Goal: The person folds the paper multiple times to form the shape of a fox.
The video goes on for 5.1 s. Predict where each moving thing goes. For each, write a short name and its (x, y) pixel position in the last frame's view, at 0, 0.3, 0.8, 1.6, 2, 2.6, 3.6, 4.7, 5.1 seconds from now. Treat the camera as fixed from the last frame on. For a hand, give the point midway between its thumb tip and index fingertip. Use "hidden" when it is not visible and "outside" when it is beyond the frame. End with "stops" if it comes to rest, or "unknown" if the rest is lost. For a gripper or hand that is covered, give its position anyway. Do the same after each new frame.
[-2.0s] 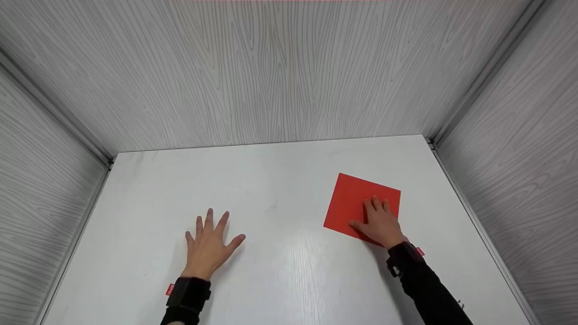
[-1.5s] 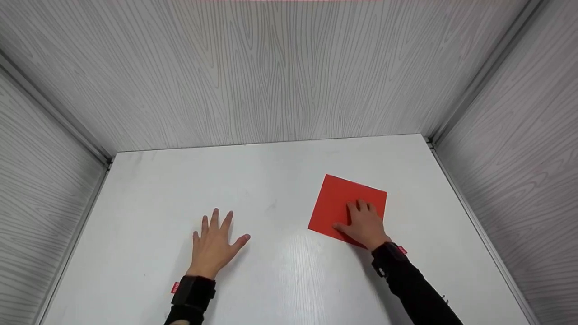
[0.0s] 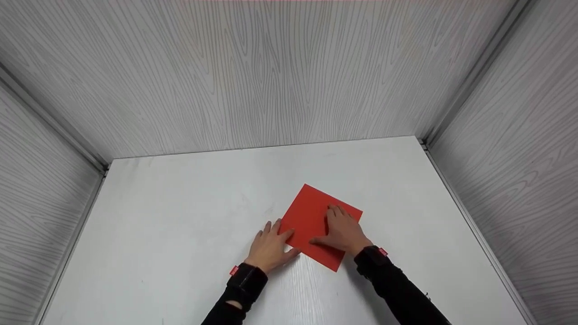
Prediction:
red paper sheet: (320, 226) (317, 227) (302, 232) (299, 234) (300, 235) (299, 234) (298, 235) (301, 239) (300, 245)
left hand: (291, 236) (286, 237) (273, 239) (281, 245) (285, 246) (283, 246) (282, 246) (285, 241) (287, 244)
right hand: (316, 220) (318, 221) (308, 229) (304, 232) (305, 232) (297, 211) (288, 202) (299, 210) (302, 212)

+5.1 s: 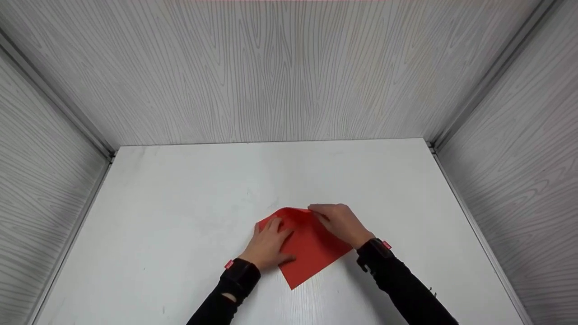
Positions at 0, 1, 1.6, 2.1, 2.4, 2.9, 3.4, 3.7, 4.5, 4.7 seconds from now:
red paper sheet: (303, 241) (304, 230) (305, 229) (304, 227) stops
right hand: (307, 208) (305, 210) (308, 223) (308, 231) (307, 234) (308, 233) (308, 235) stops

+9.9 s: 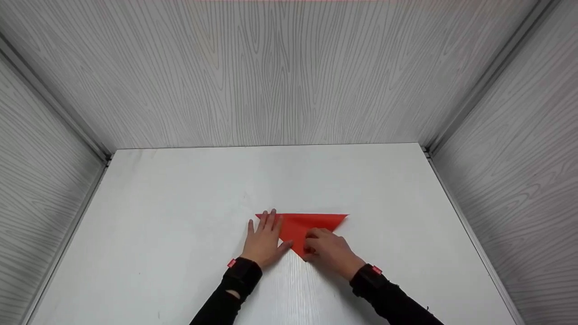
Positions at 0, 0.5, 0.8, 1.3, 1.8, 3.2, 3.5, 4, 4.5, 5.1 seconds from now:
right hand: (302, 251) (302, 251) (302, 251) (301, 251) (302, 250) (289, 210) (300, 210) (330, 211) (349, 212) (329, 207)

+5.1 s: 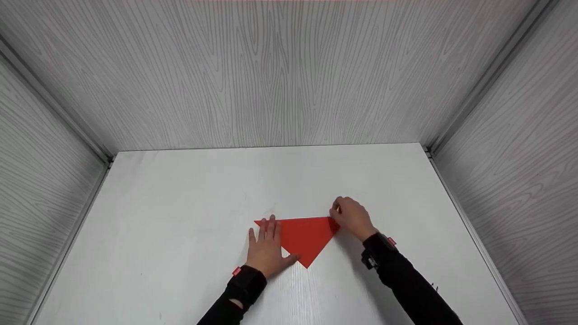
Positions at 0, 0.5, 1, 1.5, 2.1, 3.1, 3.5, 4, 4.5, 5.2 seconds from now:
left hand: (284, 234) (284, 238) (300, 233) (301, 232) (282, 231) (261, 228) (278, 232) stops
right hand: (330, 208) (311, 220) (311, 220) (312, 220) (311, 220) (311, 220) (312, 220) (292, 220) (303, 219) (337, 219)

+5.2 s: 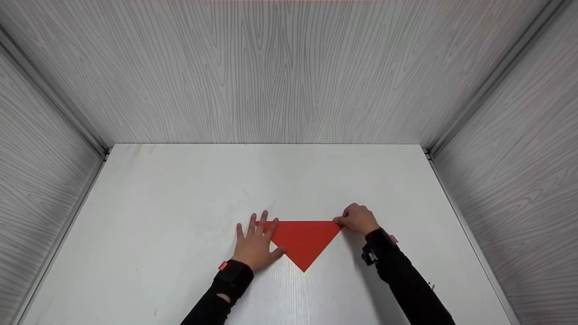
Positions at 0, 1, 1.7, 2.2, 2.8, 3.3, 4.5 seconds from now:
red paper sheet: (302, 238) (302, 238) (302, 238) (304, 234) (305, 234) (305, 227) (306, 229)
right hand: (336, 219) (332, 211) (309, 220) (312, 214) (316, 217) (313, 212) (317, 216)

